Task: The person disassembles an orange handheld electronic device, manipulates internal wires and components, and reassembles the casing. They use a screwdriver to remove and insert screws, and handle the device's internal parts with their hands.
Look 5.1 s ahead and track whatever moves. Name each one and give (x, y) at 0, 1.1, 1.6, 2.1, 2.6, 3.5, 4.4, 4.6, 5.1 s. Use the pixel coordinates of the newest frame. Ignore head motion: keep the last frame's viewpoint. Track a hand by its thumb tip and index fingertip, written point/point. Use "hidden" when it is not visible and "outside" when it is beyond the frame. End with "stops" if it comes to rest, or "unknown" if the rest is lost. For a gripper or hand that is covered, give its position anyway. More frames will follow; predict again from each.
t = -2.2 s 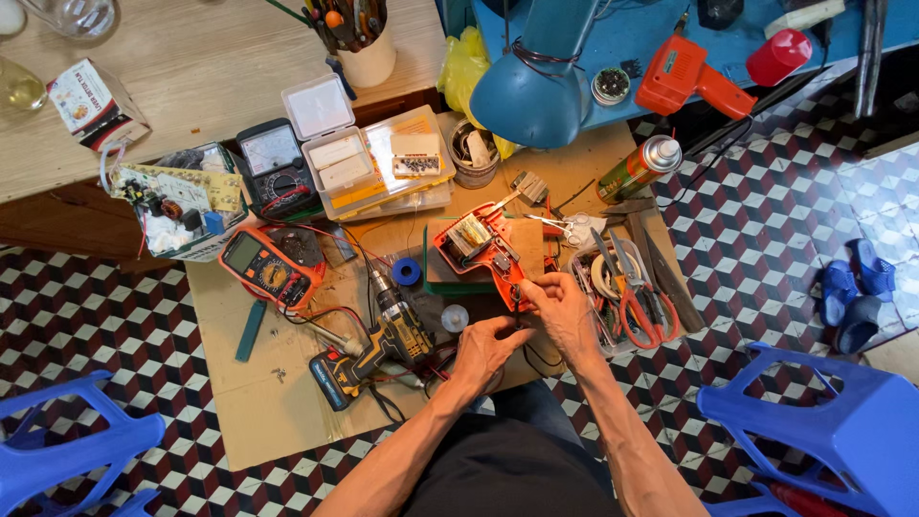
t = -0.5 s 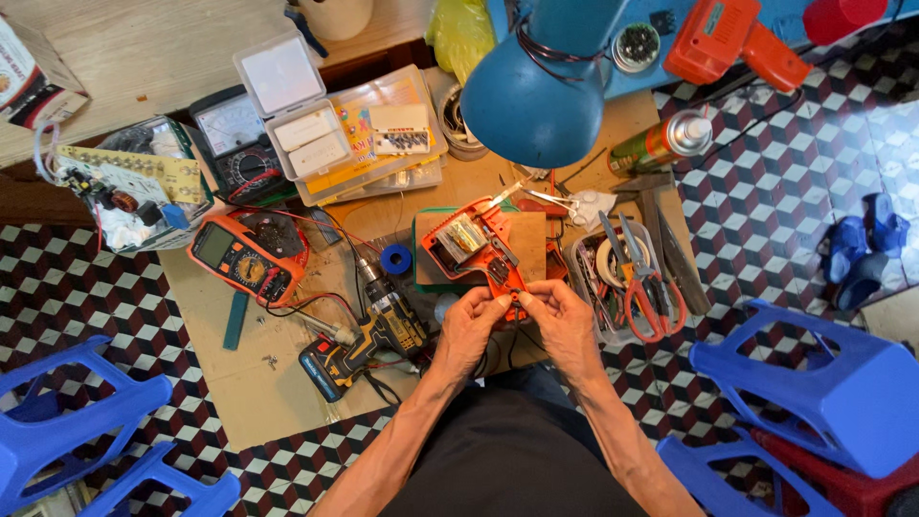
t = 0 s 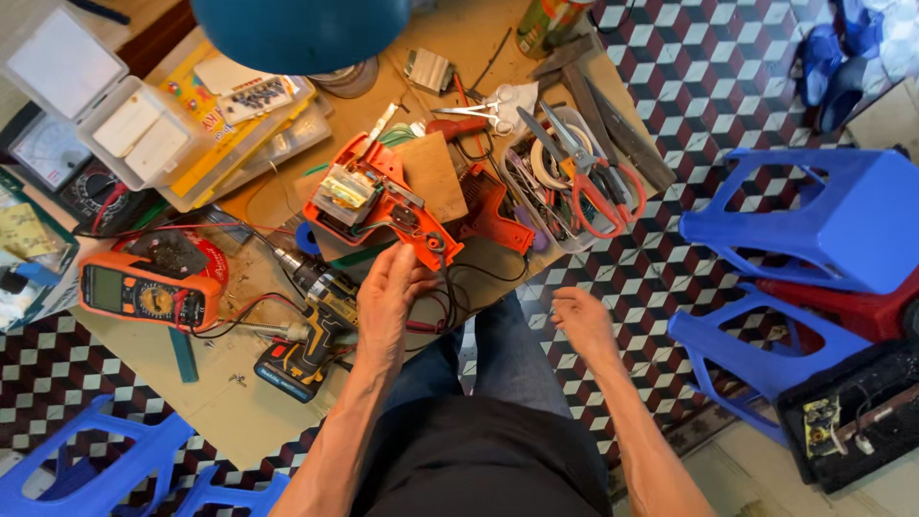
black power cord: (452, 294) (471, 298) (483, 301) (472, 308) (438, 286) (431, 289) (425, 283) (415, 279) (416, 278)
left hand: (404, 254)/(421, 244) (498, 307)/(491, 304) (488, 310)/(481, 305) (463, 274)/(460, 282) (431, 270)/(442, 286) (422, 241)/(433, 240) stops
right hand: (555, 301)/(550, 292) (524, 323)/(524, 316) (512, 341)/(509, 304) (493, 321)/(487, 312) (459, 283)/(449, 281) (452, 283)/(439, 291) (449, 275)/(435, 287) (439, 280)/(440, 278) (439, 277)/(448, 274)

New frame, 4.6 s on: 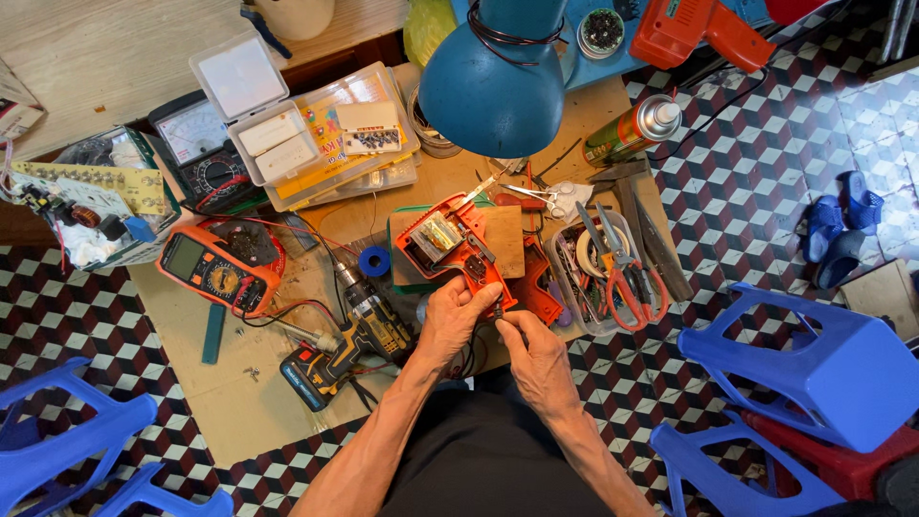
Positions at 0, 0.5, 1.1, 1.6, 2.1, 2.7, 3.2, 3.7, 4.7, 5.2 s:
right hand: (504, 324)/(502, 323) (506, 322)/(511, 321) (513, 322)/(503, 317) (502, 319)/(504, 318) (500, 326)/(505, 318) (503, 321)/(504, 309) (502, 319)/(502, 304) (499, 311)/(503, 309) stops

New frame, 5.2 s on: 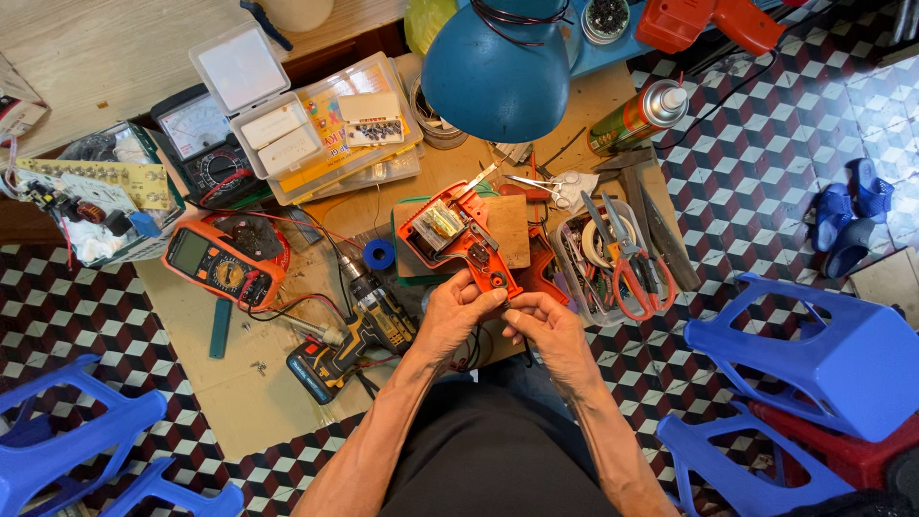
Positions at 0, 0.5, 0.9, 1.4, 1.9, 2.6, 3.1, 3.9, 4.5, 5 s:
left hand: (499, 291)/(500, 279) (493, 292)/(506, 293) (502, 298)/(505, 298) (501, 298)/(508, 296) (498, 298)/(504, 294) (492, 287)/(503, 298) (489, 292)/(493, 294) (498, 280)/(502, 293) (493, 278)/(502, 282) (494, 278)/(502, 285)
right hand: (512, 314)/(506, 306) (513, 314)/(507, 304) (526, 308)/(524, 296) (516, 269)/(507, 271) (534, 286)/(516, 289) (512, 312)/(515, 302) (508, 311)/(515, 302) (505, 311)/(510, 306) (506, 312)/(514, 306) (510, 310)/(507, 309)

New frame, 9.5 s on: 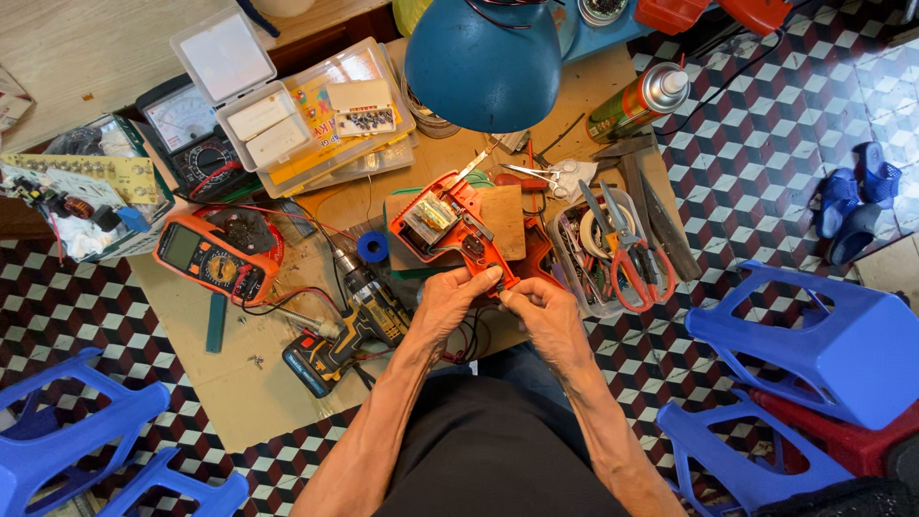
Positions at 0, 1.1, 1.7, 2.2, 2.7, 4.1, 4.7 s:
open orange soldering gun: (448, 225) (450, 229) (450, 229) (450, 223) (452, 237) (463, 243) (458, 247)
black power cord: (501, 297) (503, 301) (507, 306) (523, 318) (522, 327) (489, 341) (484, 342)
left hand: (493, 272)/(501, 276) (498, 286)/(503, 280) (495, 293)/(505, 276) (500, 300)/(506, 273) (505, 306)/(497, 275) (409, 234)/(409, 219) (438, 294)/(426, 282)
right hand: (505, 295)/(504, 300) (509, 298)/(507, 302) (514, 294)/(510, 298) (513, 288)/(519, 288) (530, 252)/(526, 254) (500, 255)/(480, 257) (485, 266)/(485, 278)

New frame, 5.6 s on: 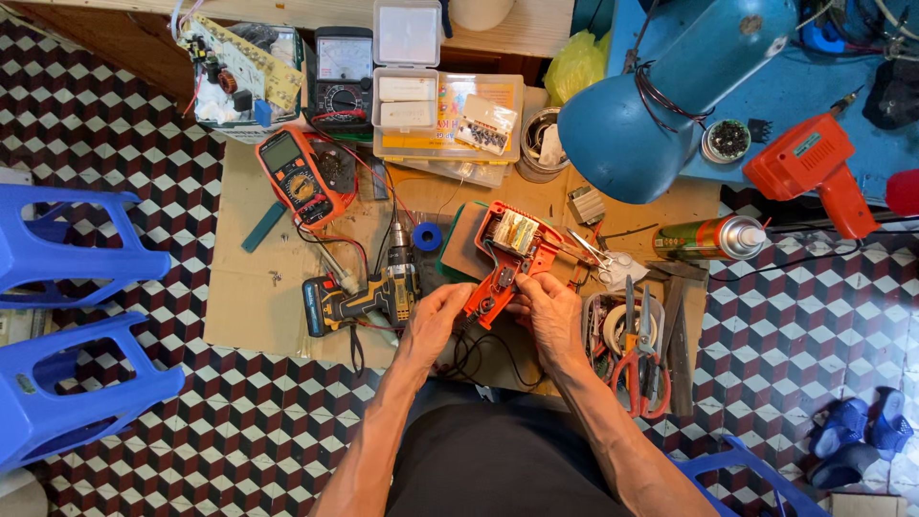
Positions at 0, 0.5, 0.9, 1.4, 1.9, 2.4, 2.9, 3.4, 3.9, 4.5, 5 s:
left hand: (463, 288)/(474, 289) (460, 314)/(468, 308) (464, 325)/(466, 319) (469, 316)/(471, 308) (479, 305)/(477, 300) (476, 304)/(474, 300) (477, 305)/(475, 305) (466, 327)/(471, 321) (469, 324)/(473, 327) (469, 322)/(473, 325) (470, 314)/(479, 310)
right hand: (522, 275)/(516, 288) (515, 283)/(512, 290) (488, 300)/(491, 301) (491, 301)/(489, 298) (494, 301)/(491, 296) (494, 305)/(492, 302) (494, 306)/(495, 305) (494, 303)/(494, 304) (494, 307)/(497, 307) (497, 303)/(496, 302) (500, 298)/(494, 293)

